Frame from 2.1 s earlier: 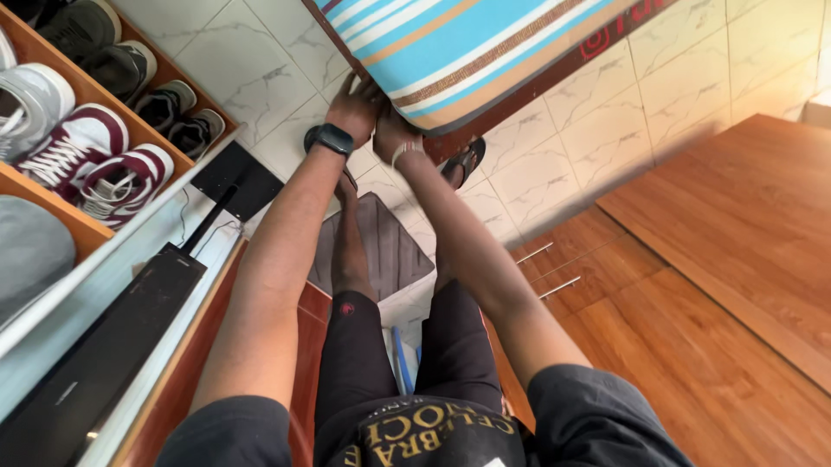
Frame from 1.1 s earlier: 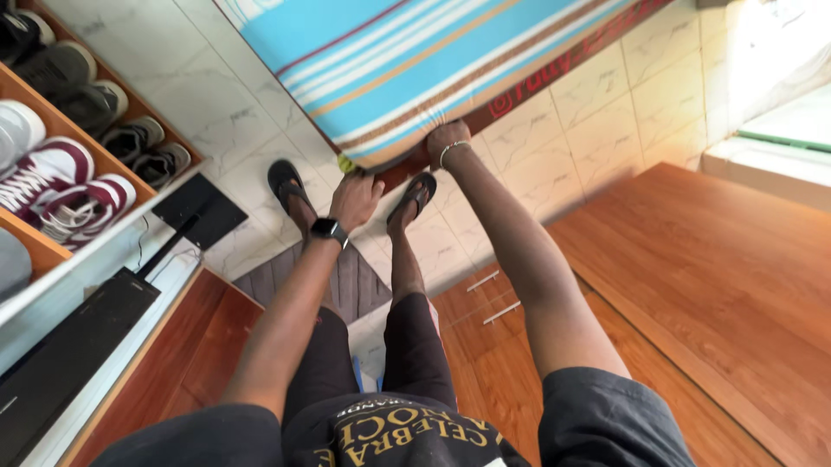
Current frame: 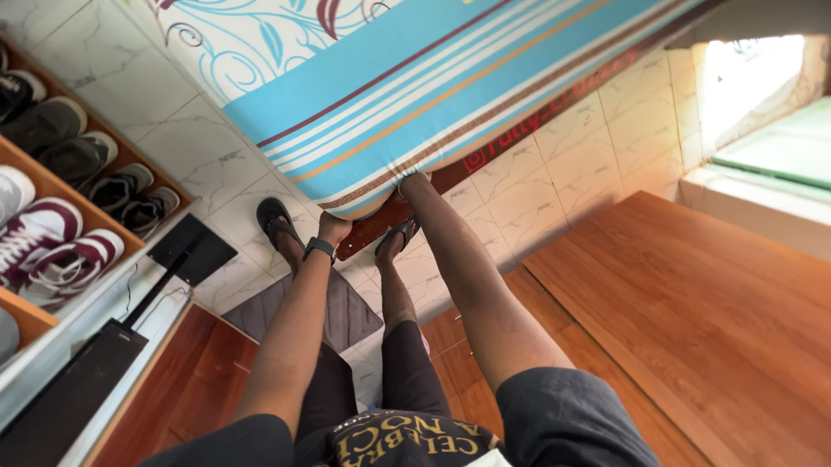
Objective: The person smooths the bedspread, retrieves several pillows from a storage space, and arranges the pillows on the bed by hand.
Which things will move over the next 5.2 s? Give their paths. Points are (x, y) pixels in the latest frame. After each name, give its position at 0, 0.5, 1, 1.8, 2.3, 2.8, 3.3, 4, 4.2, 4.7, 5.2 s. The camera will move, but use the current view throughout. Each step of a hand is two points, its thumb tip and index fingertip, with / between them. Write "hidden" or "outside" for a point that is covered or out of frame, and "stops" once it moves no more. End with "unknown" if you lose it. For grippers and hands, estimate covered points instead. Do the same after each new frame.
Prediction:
left hand: (354, 205)/(350, 197) (355, 216)/(354, 207) (361, 207)/(361, 195) (335, 173)/(337, 151) (298, 187)/(308, 178) (327, 141)/(332, 127) (322, 143)/(323, 124) (319, 168)/(286, 136) (365, 128)/(325, 95) (367, 120)/(318, 91) (450, 170)/(422, 150)
right hand: (412, 146)/(390, 133) (401, 133)/(381, 126) (402, 169)/(401, 155) (313, 222)/(325, 195) (313, 215)/(326, 188) (304, 219)/(309, 189) (309, 216)/(313, 196) (311, 229)/(310, 216) (360, 226)/(360, 207) (480, 96)/(507, 43) (559, 93)/(580, 64)

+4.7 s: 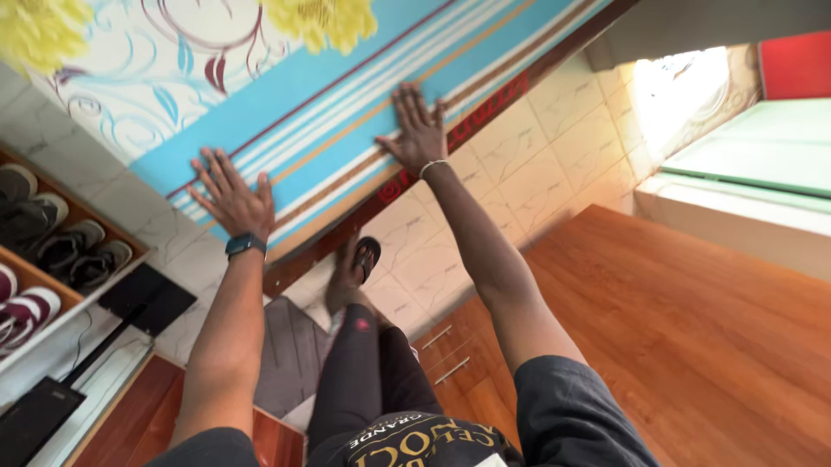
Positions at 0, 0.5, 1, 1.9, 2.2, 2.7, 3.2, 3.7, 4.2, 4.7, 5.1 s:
left hand: (262, 166)/(215, 143) (356, 206)/(327, 189) (336, 197)/(360, 197) (325, 200)/(337, 196) (402, 190)/(381, 188) (586, 49)/(588, 18) (618, 15)/(588, 34) (596, 1)/(570, 22) (607, 32)/(583, 17) (572, 67)/(533, 46) (572, 50)/(537, 71)
right hand: (374, 137)/(395, 89) (460, 128)/(475, 102) (513, 114)/(508, 80) (507, 130)/(495, 100) (503, 129)/(487, 101) (646, 23)/outside (620, 22)/(596, 1) (613, 14)/outside (622, 7)/outside outside outside

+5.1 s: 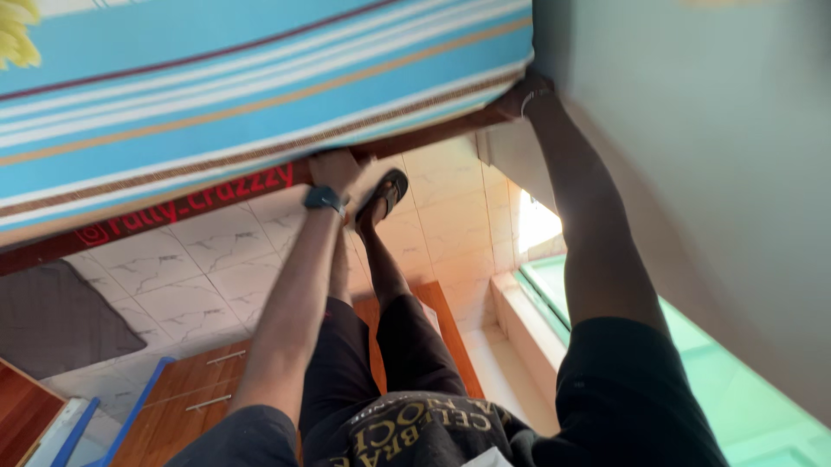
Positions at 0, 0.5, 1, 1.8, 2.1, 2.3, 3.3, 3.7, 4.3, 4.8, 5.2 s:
left hand: (378, 160)/(351, 160) (464, 133)/(463, 118) (488, 113)/(474, 89) (340, 128)/(289, 108) (293, 167)/(228, 147) (283, 249)/(299, 224) outside outside outside outside outside
right hand: (487, 95)/(490, 77) (489, 74)/(493, 53) (479, 79)/(481, 64) (484, 62)/(528, 28) (398, 143)/(411, 96) (333, 281)/(317, 245) (66, 443)/(69, 429) outside outside outside outside

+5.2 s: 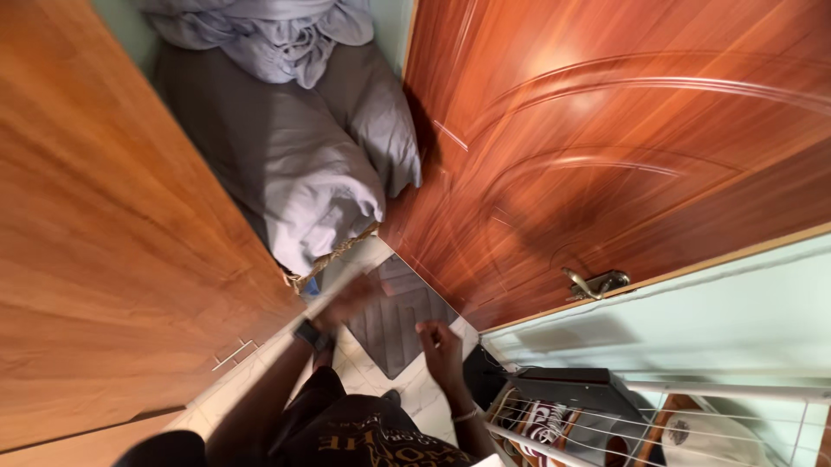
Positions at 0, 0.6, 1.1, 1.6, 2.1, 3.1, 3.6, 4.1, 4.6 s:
pale lavender bundled sheet: (266, 26) outside (257, 8) (354, 82) (447, 219) (425, 356) (373, 453) outside outside
left hand: (383, 290)/(384, 274) outside (275, 30)/(280, 34) (371, 143)/(378, 117) (436, 268)/(451, 252) (397, 338)/(405, 325) (377, 378)/(387, 369) outside outside
right hand: (421, 324)/(422, 333) (450, 316)/(450, 322) (409, 306)/(413, 311) (442, 335)/(446, 339) (450, 367)/(467, 358) (462, 411)/(470, 397) outside/(396, 442) outside outside

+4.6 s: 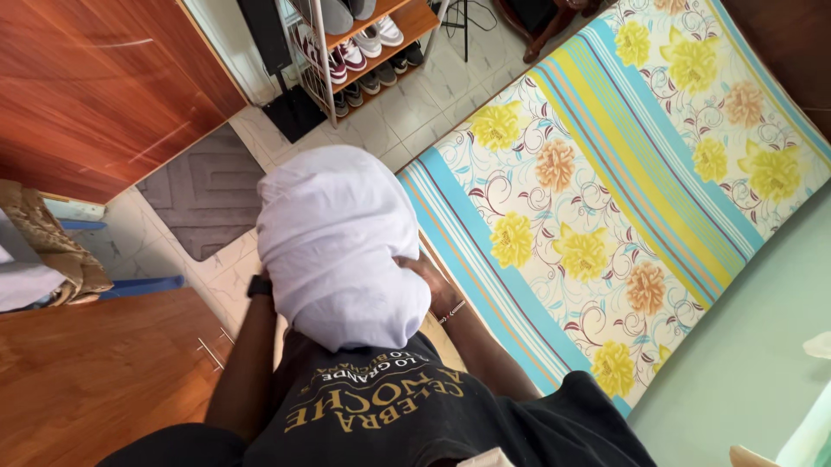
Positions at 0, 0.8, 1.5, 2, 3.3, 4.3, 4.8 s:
pale lavender bundled sheet: (341, 246) (269, 283) (179, 216) (1, 211) (53, 245) (269, 140) (153, 171)
gray pillow: (19, 270) (19, 270) (19, 270) (19, 270) (41, 110) (567, 110) (575, 72)
left hand: (307, 233)/(299, 224) (232, 265)/(254, 252) (78, 217)/(103, 195) outside (39, 224)/(42, 199) (265, 160)/(259, 139) (149, 203)/(138, 190)
right hand: (394, 266)/(378, 259) (313, 226)/(311, 216) (254, 245)/(257, 232) (141, 177)/(125, 177) (161, 107)/(142, 70) (657, 125)/(647, 115) (286, 129)/(280, 122)

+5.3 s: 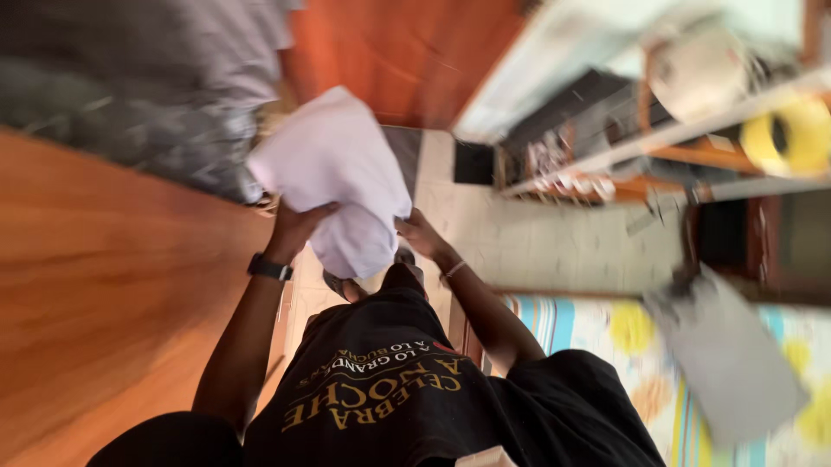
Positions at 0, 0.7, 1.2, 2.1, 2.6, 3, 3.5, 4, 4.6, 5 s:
pale lavender bundled sheet: (338, 179) (285, 197) (308, 210) (360, 320) (410, 341) (491, 332) (504, 300) (399, 274) (323, 278) (297, 252)
gray pillow: (182, 45) (204, 30) (225, 42) (362, 185) (501, 288) (658, 386) (722, 425) (722, 425) (722, 425) hidden
left hand: (335, 209)/(341, 195) (316, 197)/(317, 194) (332, 206)/(333, 207) (338, 342)/(352, 299) (388, 343)/(393, 308) (476, 348)/(469, 318) (479, 335)/(472, 307) (382, 311)/(372, 291) (319, 305)/(305, 288) (305, 281)/(287, 270)
right hand: (392, 219)/(383, 209) outside (221, 17)/outside (428, 257)/(426, 239) (528, 337)/(533, 320) outside (615, 403)/(616, 401) (442, 344)/(444, 319) (393, 251)/(392, 249) (350, 189)/(348, 192)

